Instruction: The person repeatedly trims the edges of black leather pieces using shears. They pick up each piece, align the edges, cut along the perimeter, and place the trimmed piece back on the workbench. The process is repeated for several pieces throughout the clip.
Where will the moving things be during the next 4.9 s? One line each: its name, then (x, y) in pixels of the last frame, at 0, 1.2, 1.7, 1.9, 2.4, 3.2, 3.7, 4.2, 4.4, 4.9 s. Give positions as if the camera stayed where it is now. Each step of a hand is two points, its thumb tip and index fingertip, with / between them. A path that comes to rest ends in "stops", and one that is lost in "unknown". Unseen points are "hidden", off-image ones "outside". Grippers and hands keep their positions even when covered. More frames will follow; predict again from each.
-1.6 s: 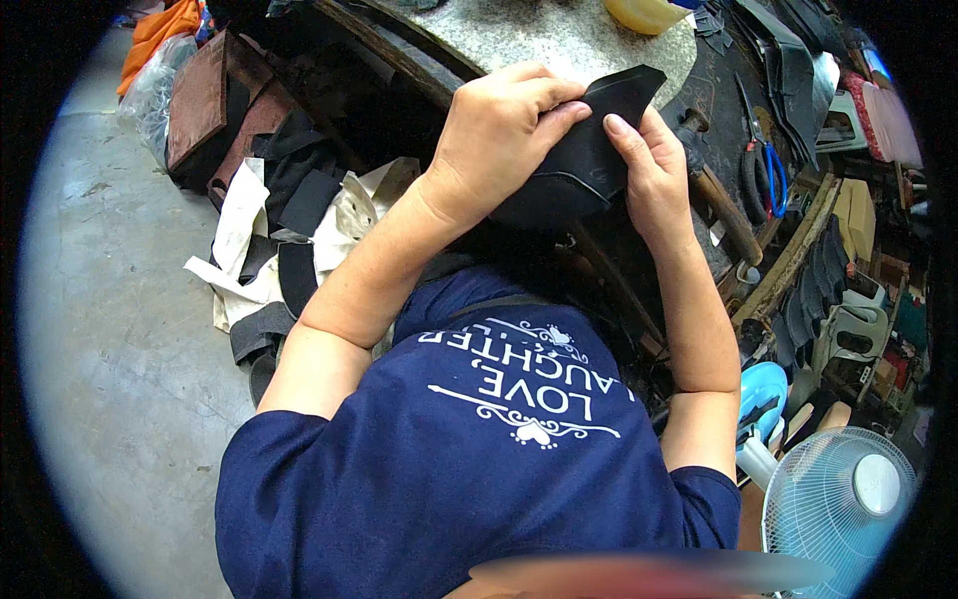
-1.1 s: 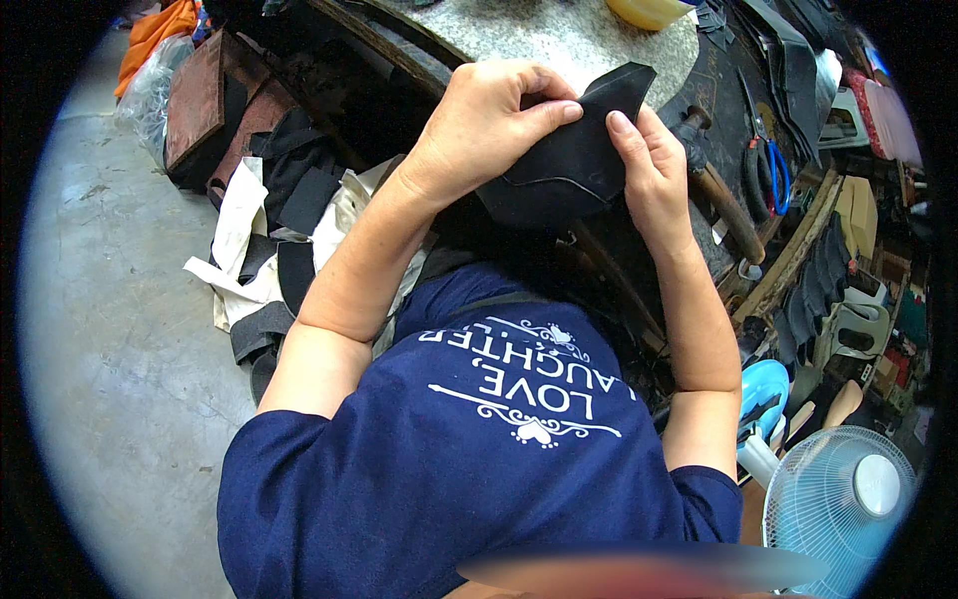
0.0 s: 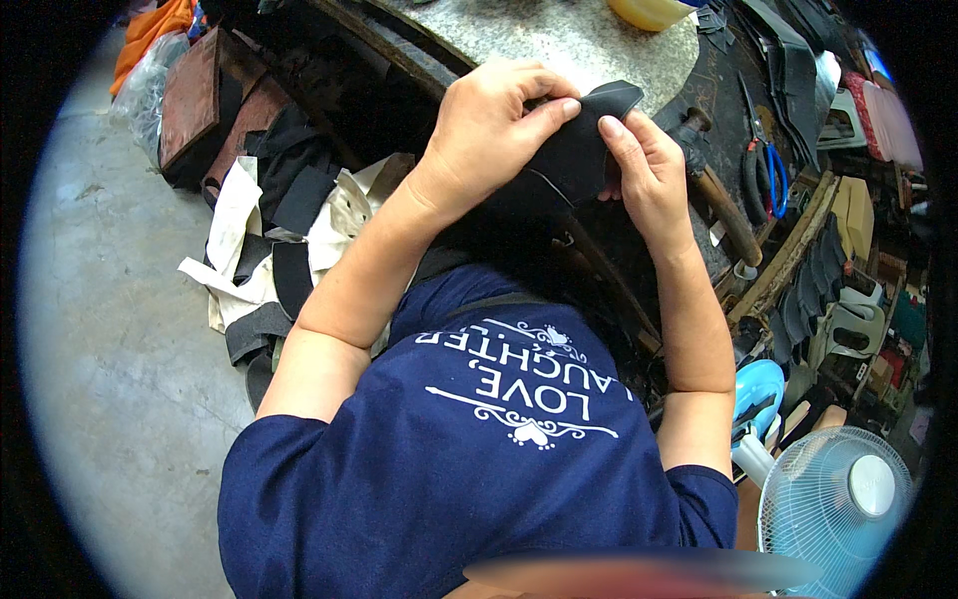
black stitched leather shoe upper: (569, 162) (567, 175) (566, 177) (567, 182) (566, 185) (550, 180) (539, 175) stops
wooden-handled cobbler's hammer: (714, 183) (714, 183) (714, 183) (714, 183) (714, 183) (714, 183) (768, 141) (731, 110) (694, 109) (732, 107)
left hand: (567, 105)/(567, 91) (585, 107)/(584, 92) (594, 104)/(593, 91) (602, 103)/(603, 89) (609, 96)/(603, 87) (544, 137)/(542, 107) (525, 129)/(525, 98) stops
right hand: (602, 121)/(583, 117) (593, 124)/(580, 102) (591, 128)/(581, 101) (592, 129)/(581, 108) (590, 128)/(578, 120) (685, 175)/(706, 138) (762, 184)/(776, 142) (710, 129)/(719, 88) (705, 130)/(710, 92) (736, 139)/(752, 99)

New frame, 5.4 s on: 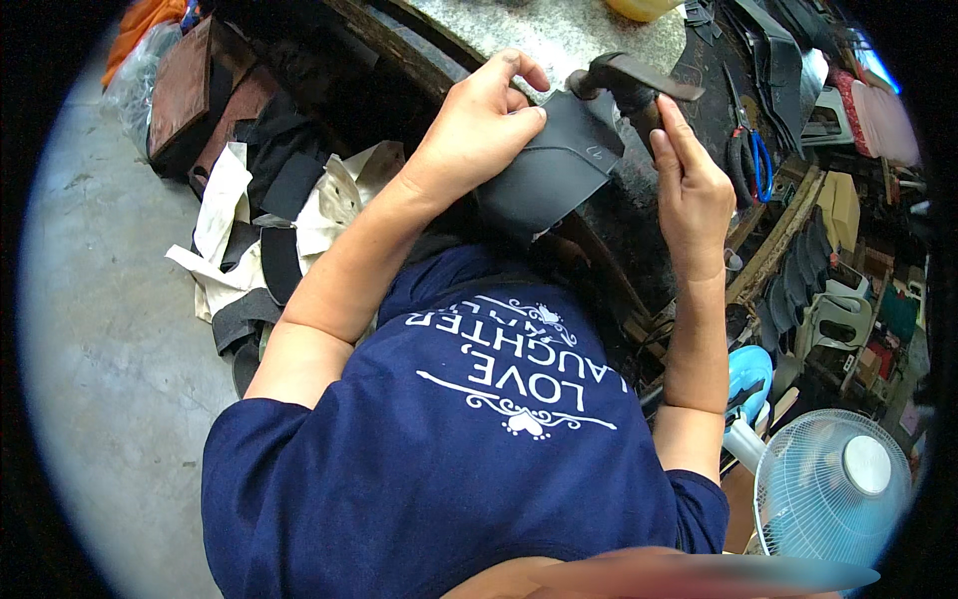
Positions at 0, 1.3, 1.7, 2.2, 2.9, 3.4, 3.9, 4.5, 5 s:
black stitched leather shoe upper: (551, 165) (541, 176) (600, 188) (659, 222) (738, 203) (687, 147) (676, 147) (671, 153) (671, 155)
wooden-handled cobbler's hammer: (641, 108) (694, 115) (682, 97) stops
left hand: (538, 115)/(539, 87) (516, 136)/(520, 105) (561, 159)/(565, 121) (555, 216)/(566, 185) (666, 202)/(704, 116) (558, 88)/(562, 99) (556, 117)/(554, 82) (538, 113)/(539, 96) (537, 125)/(535, 119)
right hand: (657, 130)/(658, 94) (698, 143)/(707, 114) (665, 166)/(667, 136) (808, 222)/(786, 195) (691, 202)/(719, 160) (673, 164)/(667, 158) (674, 167)/(662, 154) (669, 171)/(654, 161) (664, 172)/(653, 160)

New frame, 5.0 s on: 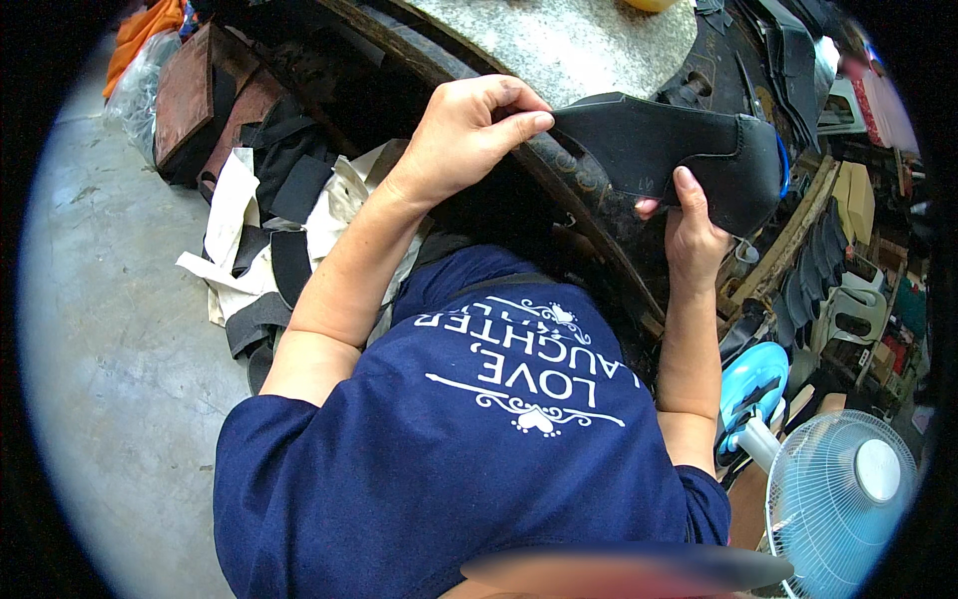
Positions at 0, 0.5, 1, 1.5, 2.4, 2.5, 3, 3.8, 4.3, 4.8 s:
black stitched leather shoe upper: (686, 151) (687, 151) (685, 152) (684, 153) (719, 165) (683, 180) (306, 199) (521, 132) stops
wooden-handled cobbler's hammer: (689, 91) (689, 91) (689, 91) (689, 91) (689, 91) (689, 91) (689, 91) (730, 56) (656, 92) (685, 118)
left hand: (546, 122)/(544, 115) (568, 119)/(562, 102) (576, 116)/(572, 106) (589, 116)/(592, 100) (598, 153)/(623, 93) (611, 189)/(635, 142) unknown
right hand: (678, 168)/(667, 156) (679, 168)/(673, 154) (672, 168)/(671, 149) (670, 171)/(672, 147) (695, 181)/(699, 159) (647, 202)/(654, 160) (703, 172)/(725, 140) (725, 89)/(727, 52) (673, 125)/(675, 85) (701, 145)/(709, 108)

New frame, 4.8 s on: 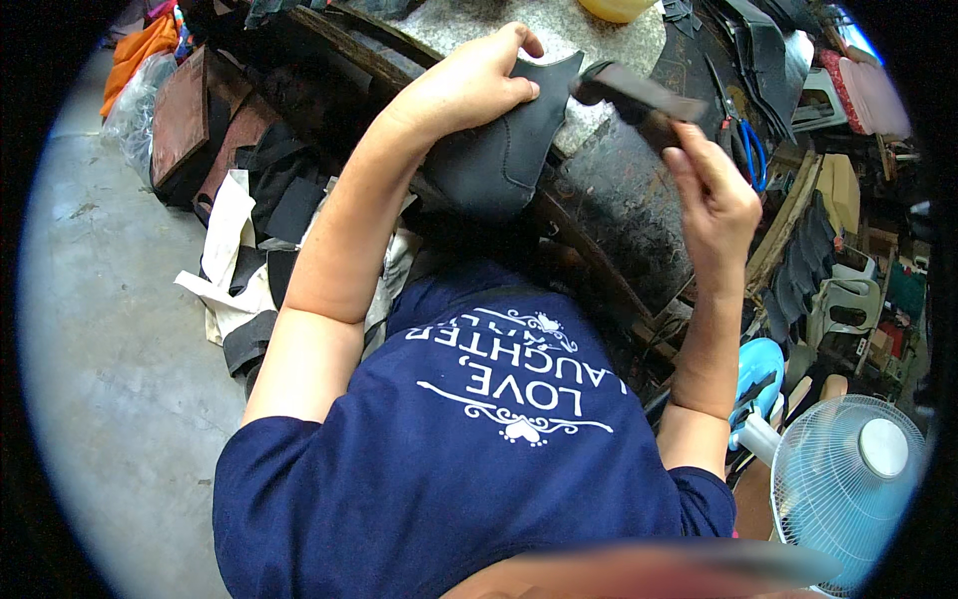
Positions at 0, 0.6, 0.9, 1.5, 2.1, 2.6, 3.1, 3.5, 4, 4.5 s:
black stitched leather shoe upper: (501, 150) (496, 150) (494, 153) (498, 146) (590, 162) (585, 184) (576, 169) (483, 113) (503, 84) (524, 94)
wooden-handled cobbler's hammer: (653, 120) (626, 124) (682, 85) (654, 107) (673, 148) stops
left hand: (528, 90)/(531, 55) (522, 86)/(529, 60) (521, 85)/(526, 62) (520, 82)/(524, 58) (605, 95)/(606, 53) (601, 131)/(603, 81) (586, 105)/(589, 59) outside (559, 141)/(544, 84) (587, 174)/(588, 126)
right hand: (671, 145)/(677, 108) (644, 152)/(646, 118) (690, 121)/(701, 84) (662, 138)/(668, 107) (651, 129)/(641, 121) (625, 155)/(632, 144) (648, 131)/(630, 127) (655, 141)/(617, 143) (612, 147)/(612, 151) (601, 127)/(602, 97)

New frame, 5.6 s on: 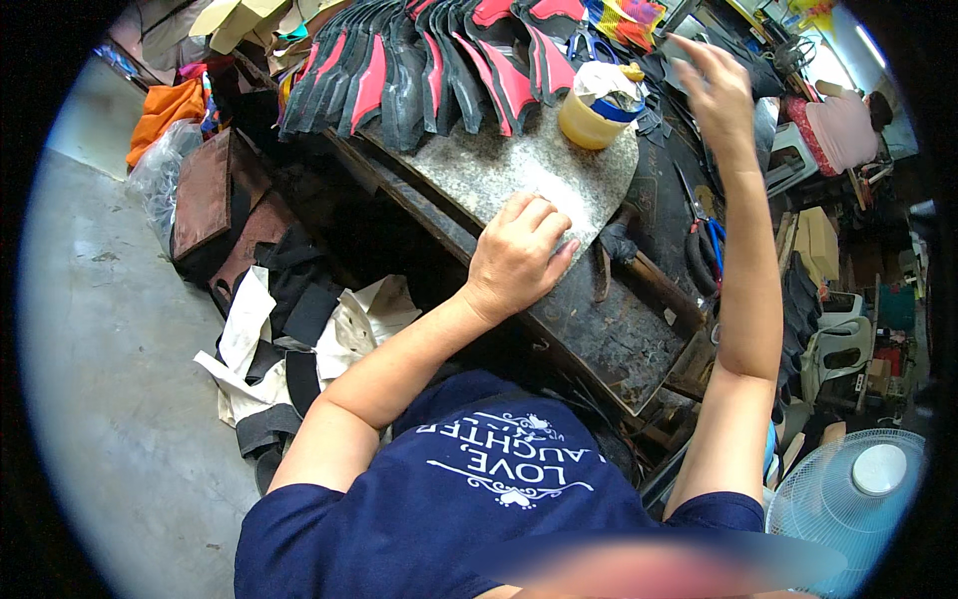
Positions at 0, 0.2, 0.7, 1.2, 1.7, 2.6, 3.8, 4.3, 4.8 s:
shears with black and blue handles: (699, 232) (699, 232) (699, 232) (699, 232) (699, 232) (699, 232) (701, 231) (725, 246) (644, 333)
black leather shoe upper with pink lining: (551, 37) (551, 37) (556, 34) (505, 133) (497, 185) (501, 161) (508, 276) (511, 288) (493, 299)
black leather shoe upper with pink lining: hidden hidden hidden hidden hidden (754, 238) (482, 169) stops
left hand: (570, 242)/(566, 225) (570, 245)/(563, 228) (553, 177)/(550, 148) (394, 86)/(455, 70) (468, 154)/(484, 136) (409, 71)/(449, 62) (525, 208)/(521, 162) (546, 237)/(542, 194) (538, 235)/(539, 191)
right hand: (681, 66)/(683, 41) (546, 34)/(545, 13) (562, 18)/(559, 7) (562, 126)/(541, 83) (592, 108)/(603, 48) (778, 250)/(765, 220) (706, 255)/(714, 242) (706, 284)/(706, 255) (664, 369)/(632, 340)

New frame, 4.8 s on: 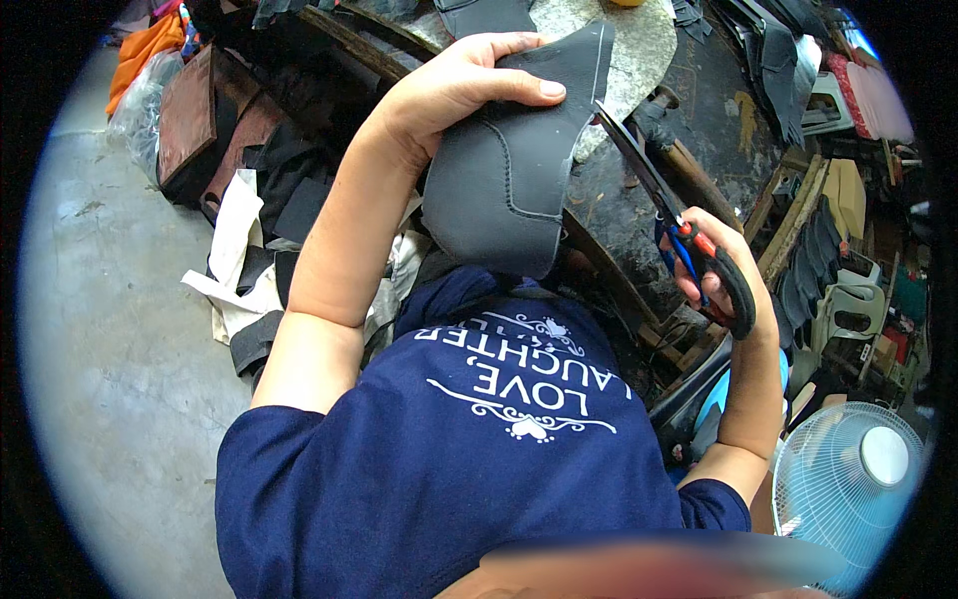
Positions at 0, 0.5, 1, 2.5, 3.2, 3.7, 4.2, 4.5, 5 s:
shears with black and blue handles: (681, 232) (676, 236) (680, 202) (763, 142) (696, 131) (733, 120) (605, 183) (570, 215) (568, 222)
black leather shoe upper with pink lining: (506, 172) (500, 178) (512, 209) (514, 216) (473, 127) (476, 103) (370, 86) (409, 70) (407, 64)
left hand: (563, 98)/(563, 58) (556, 102)/(553, 67) (567, 146)/(583, 93) (567, 142)/(569, 57) (310, 66)/(342, 40) (346, 202)/(486, 74) (443, 126)/(455, 99) (410, 112)/(403, 84) (394, 119)/(406, 75)
right hand: (710, 276)/(666, 239) (680, 276)/(671, 228) (702, 235)/(648, 211) (706, 146)/(724, 126) (632, 167)/(647, 101) (671, 139)/(661, 112) (589, 235)/(583, 193) (606, 254)/(579, 221) (604, 266)/(579, 225)

